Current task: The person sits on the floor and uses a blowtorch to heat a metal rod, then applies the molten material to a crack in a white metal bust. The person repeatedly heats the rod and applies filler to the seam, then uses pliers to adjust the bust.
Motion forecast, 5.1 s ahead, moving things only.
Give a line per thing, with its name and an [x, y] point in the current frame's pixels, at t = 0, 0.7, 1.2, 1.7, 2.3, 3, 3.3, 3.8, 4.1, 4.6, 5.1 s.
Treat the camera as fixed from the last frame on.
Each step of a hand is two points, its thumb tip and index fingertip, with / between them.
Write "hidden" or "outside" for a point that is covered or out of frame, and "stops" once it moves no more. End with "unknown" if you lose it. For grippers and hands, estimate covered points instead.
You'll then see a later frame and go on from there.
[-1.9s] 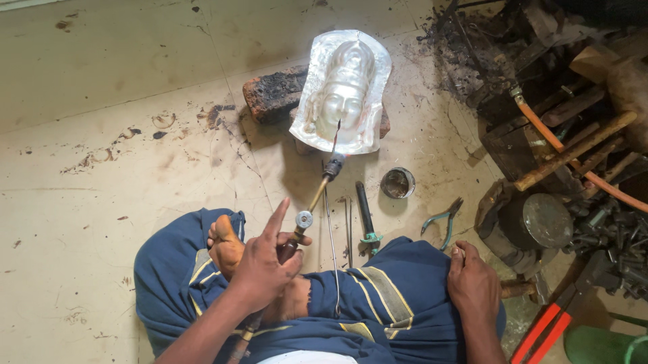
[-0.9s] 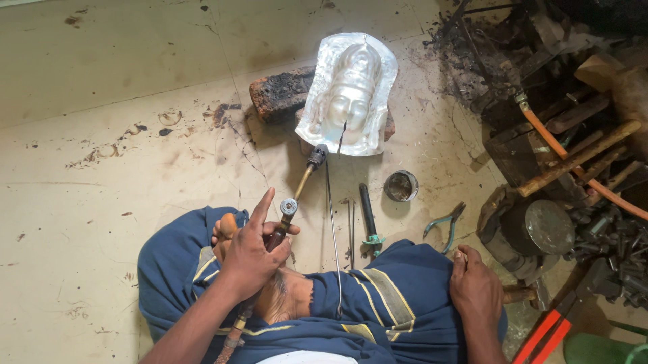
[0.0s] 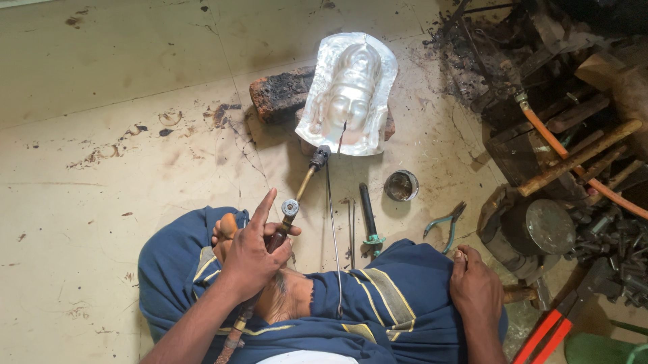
gas blowtorch with brass neck: [291, 207] [288, 207] [283, 204] [290, 212] [290, 205] [306, 193] [301, 184] [310, 192] [309, 204] [304, 188] [309, 212]
left hand: [286, 244]/[271, 183] [286, 244]/[269, 188] [282, 242]/[261, 187] [286, 249]/[269, 193] [286, 243]/[267, 186] [303, 230]/[284, 173] [301, 222]/[281, 166] [307, 228]/[289, 169] [305, 238]/[288, 180] [302, 225]/[283, 167] [302, 247]/[288, 189]

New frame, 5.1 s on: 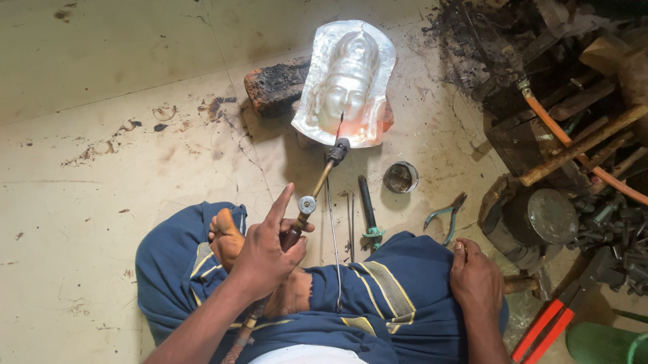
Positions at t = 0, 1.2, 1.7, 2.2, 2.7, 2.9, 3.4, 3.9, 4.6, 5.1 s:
gas blowtorch with brass neck: [307, 205] [303, 193] [306, 195] [298, 187] [311, 198] [307, 212] [289, 211] [300, 201] [312, 212] [285, 203]
left hand: [301, 241]/[285, 182] [299, 231]/[281, 171] [301, 233]/[283, 172] [296, 225]/[276, 166] [304, 236]/[287, 175] [301, 248]/[285, 187] [286, 249]/[267, 188] [295, 238]/[277, 179] [306, 248]/[289, 188] [284, 240]/[263, 183]

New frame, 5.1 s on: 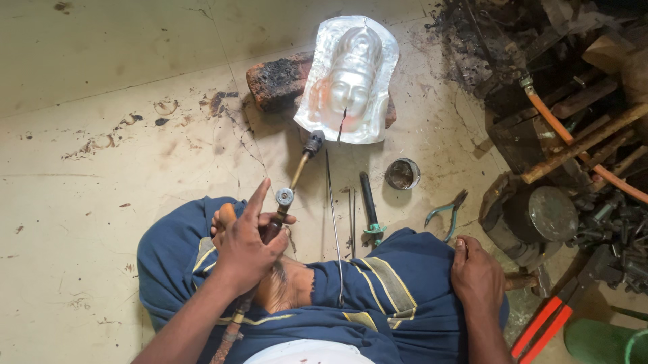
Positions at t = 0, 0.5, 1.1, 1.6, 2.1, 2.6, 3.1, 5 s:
gas blowtorch with brass neck: [286, 197] [301, 174] [309, 197] [308, 206] [295, 196] [301, 198] [300, 201] [168, 167]
left hand: [283, 235]/[264, 177] [299, 213]/[279, 156] [303, 233]/[286, 176] [303, 241]/[287, 184] [292, 233]/[273, 176] [298, 235]/[276, 177] [298, 238]/[274, 183] [169, 199]/[148, 132]
right hand: [460, 240]/[462, 239] [459, 242]/[462, 240] [460, 241]/[461, 241] [460, 240]/[461, 239] [460, 240]/[462, 239] [344, 233]/[355, 198] [296, 223]/[294, 190] [473, 233]/[472, 224]

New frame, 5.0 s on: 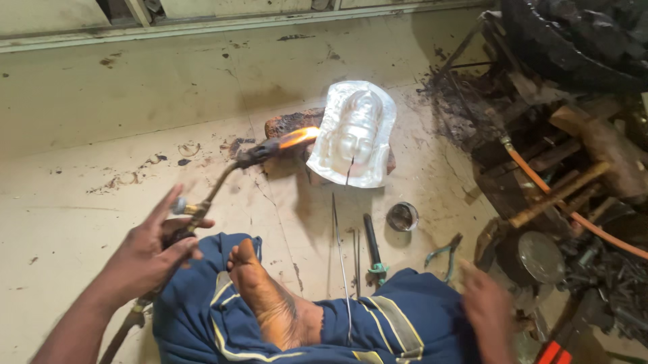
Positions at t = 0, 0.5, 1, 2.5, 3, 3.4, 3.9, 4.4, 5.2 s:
gas blowtorch with brass neck: [200, 209] [229, 278] [199, 259] [193, 200] stops
silver embossed face mask: [353, 134] [353, 134] [353, 134] [353, 134] [353, 134] [353, 134] [353, 134] [353, 134] [375, 109]
small teal-handled pliers: [448, 252] [448, 252] [448, 252] [448, 252] [446, 249] [421, 243] [369, 209] [371, 203] [425, 155]
long thin metal rod: [342, 265] [342, 265] [342, 265] [438, 183] [447, 180] stops
left hand: [197, 239]/[182, 178] [208, 304]/[195, 238] [190, 288]/[169, 232] [182, 266]/[163, 244] [191, 264]/[177, 246] [194, 260]/[181, 245] [195, 260]/[183, 248] [196, 257]/[183, 243] [199, 254]/[185, 241]

